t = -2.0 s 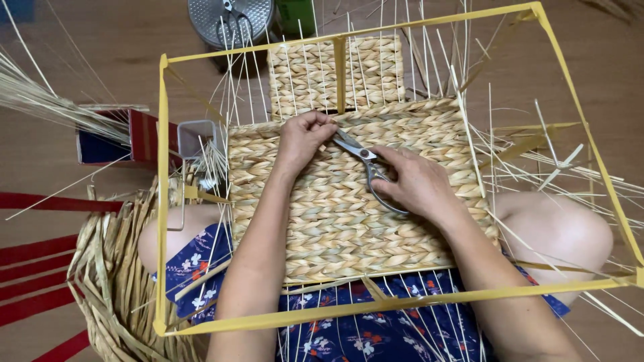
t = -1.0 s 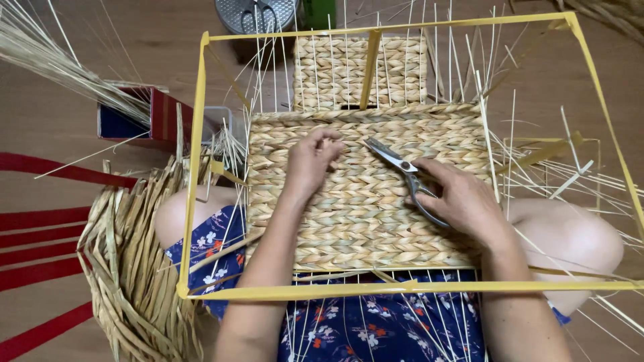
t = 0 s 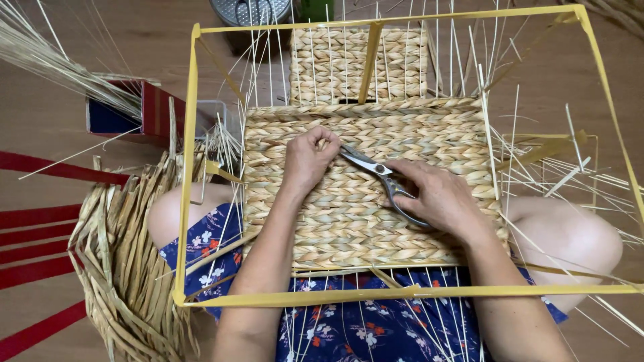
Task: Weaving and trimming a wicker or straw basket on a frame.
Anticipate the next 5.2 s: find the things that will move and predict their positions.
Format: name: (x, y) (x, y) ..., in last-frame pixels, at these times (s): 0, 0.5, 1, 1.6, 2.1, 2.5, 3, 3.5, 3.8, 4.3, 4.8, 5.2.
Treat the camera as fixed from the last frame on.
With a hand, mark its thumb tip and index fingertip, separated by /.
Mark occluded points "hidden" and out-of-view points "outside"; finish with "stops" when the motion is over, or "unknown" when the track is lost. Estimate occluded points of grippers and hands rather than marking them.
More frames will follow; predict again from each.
yellow wire basket frame with woven base: (369, 185) (367, 187) (370, 185) (370, 186) (366, 188) (367, 187) (366, 185) (356, 193) (356, 193) (356, 193) (364, 190) (357, 191)
gray-handled metal scissors: (382, 172) (376, 163) (356, 142) (335, 140) (343, 143) (331, 158) (322, 158) (353, 145) (329, 168) (299, 177) (305, 176) (311, 178)
left hand: (337, 142)/(334, 143) (336, 150)/(337, 152) (269, 119)/(273, 113) (297, 113)/(291, 115) (252, 113)/(253, 119) (270, 134)/(259, 128) (278, 128)/(276, 129) (290, 248)/(290, 261) (198, 330)/(206, 332) (153, 227)/(157, 213) (266, 164)/(260, 156) (255, 147)/(255, 142)
right hand: (392, 201)/(389, 160) (385, 188)/(381, 153) (367, 168)/(364, 133) (347, 166)/(341, 129) (354, 166)/(349, 132) (342, 184)/(337, 146) (336, 181)/(328, 148) (363, 172)/(360, 137) (342, 192)/(335, 157) (316, 198)/(303, 165) (324, 201)/(308, 165) (328, 203)/(313, 168)

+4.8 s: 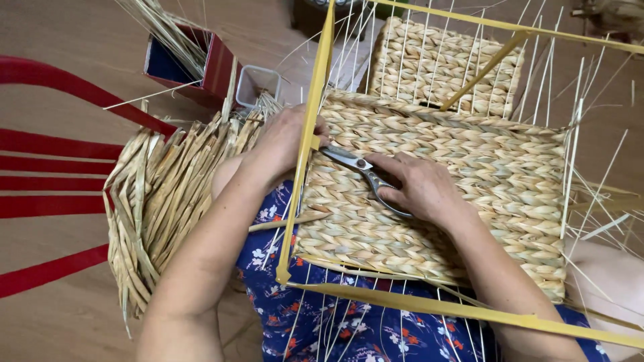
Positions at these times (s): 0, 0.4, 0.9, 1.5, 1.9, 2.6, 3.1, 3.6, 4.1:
gray-handled metal scissors: (363, 166) (372, 169) (413, 180) (404, 177) (405, 178) (461, 195) (498, 321) (379, 254) (370, 242)
left hand: (327, 145)/(321, 136) (323, 126)/(323, 120) (358, 147)/(356, 140) (338, 146)/(337, 138) (347, 137)/(339, 135) (295, 89)/(291, 89) (237, 195)/(244, 193) (324, 208)/(326, 177) (317, 189)/(320, 180)
right hand: (377, 194)/(369, 155) (384, 198)/(378, 159) (421, 213)/(423, 171) (415, 208)/(413, 166) (414, 211)/(414, 167) (463, 222)/(469, 186) (511, 360)/(497, 306) (385, 295)/(389, 240) (373, 279)/(386, 232)

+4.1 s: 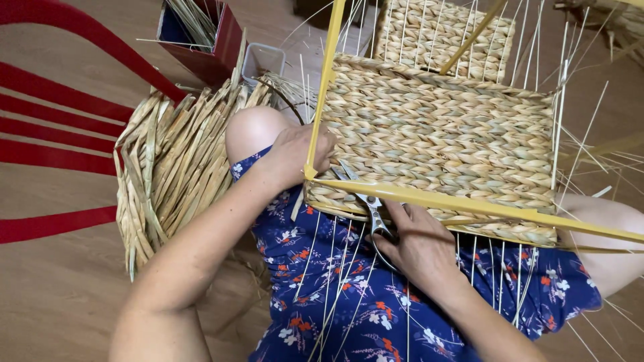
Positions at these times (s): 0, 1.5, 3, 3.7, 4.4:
yellow wire basket frame with woven base: (437, 151) (441, 152) (431, 157) (423, 158) (409, 161)
gray-handled metal scissors: (372, 205) (448, 271) (497, 236) (518, 209) (513, 199)
left hand: (322, 157)/(325, 149) (343, 220)/(345, 206) (418, 214)/(430, 191) (437, 178)/(434, 170) (486, 144)/(483, 141)
right hand: (375, 241)/(388, 195) (458, 304)/(457, 263) (498, 279)/(514, 232) (509, 243)/(535, 209) (509, 229)/(524, 196)

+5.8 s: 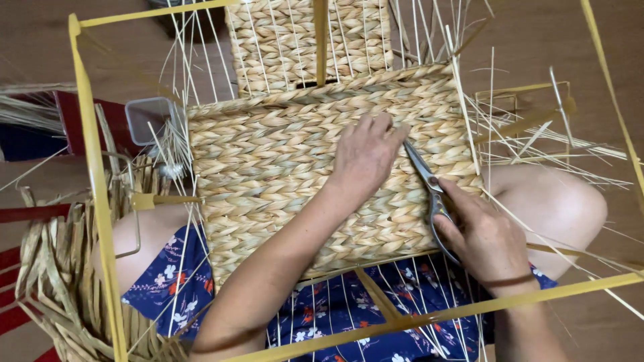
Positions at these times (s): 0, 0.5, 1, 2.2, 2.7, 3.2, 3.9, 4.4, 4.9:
yellow wire basket frame with woven base: (332, 173) (334, 178) (335, 185) (326, 63) (6, 11) outside outside (315, 75) (291, 81)
gray-handled metal scissors: (434, 185) (443, 199) (479, 208) (545, 199) (499, 219) (487, 173) outside (522, 166) (490, 150)
left hand: (392, 143)/(397, 128) (360, 203)/(360, 181) (267, 348)/(275, 316) (129, 349)/(75, 355) outside outside outside (130, 127)/(96, 80) (100, 133)/(70, 101)
right hand: (435, 219)/(443, 180) (447, 234)/(457, 194) (483, 248)/(499, 198) (539, 232)/(608, 172) (510, 246)/(514, 206) (483, 180)/(489, 142) outside (519, 166)/(531, 158) (471, 158)/(490, 152)

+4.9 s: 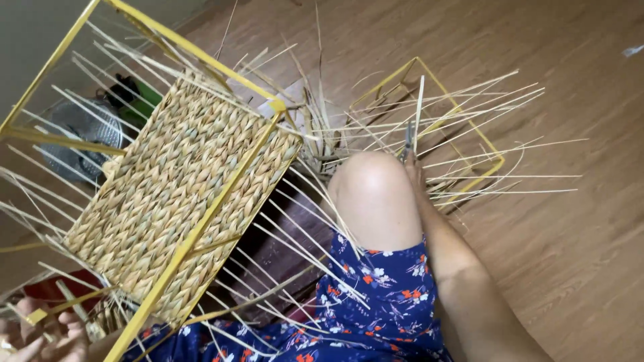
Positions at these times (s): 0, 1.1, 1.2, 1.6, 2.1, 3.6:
yellow wire basket frame with woven base: (183, 199) (143, 233) (143, 243) (163, 235) outside outside
left hand: (15, 339)/outside outside outside outside outside outside
right hand: (396, 163)/(412, 148) (265, 309)/(253, 291) (267, 268)/(263, 252) (260, 233)/(256, 224) outside (263, 280)/(245, 252)

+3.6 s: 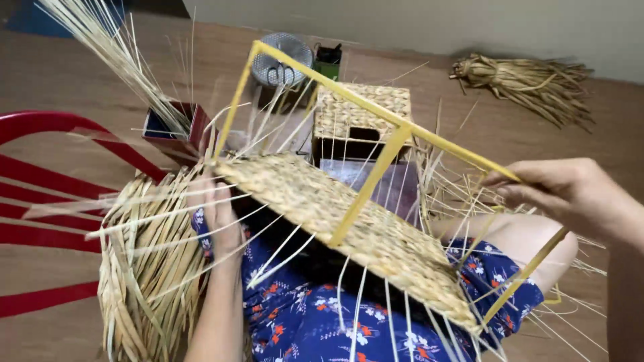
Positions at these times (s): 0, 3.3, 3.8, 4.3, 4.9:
yellow wire basket frame with woven base: (347, 231) hidden hidden hidden (326, 129)
finished woven basket with handle slot: (362, 126) (468, 76) (455, 80) stops
small dark purple wooden stool: (374, 191) (374, 191) (399, 220) (401, 177) (391, 201)
right hand: (498, 197)/(482, 181) (448, 107)/(442, 104) (362, 203)/(367, 193) (370, 232)/(368, 202) (375, 221)/(379, 203)

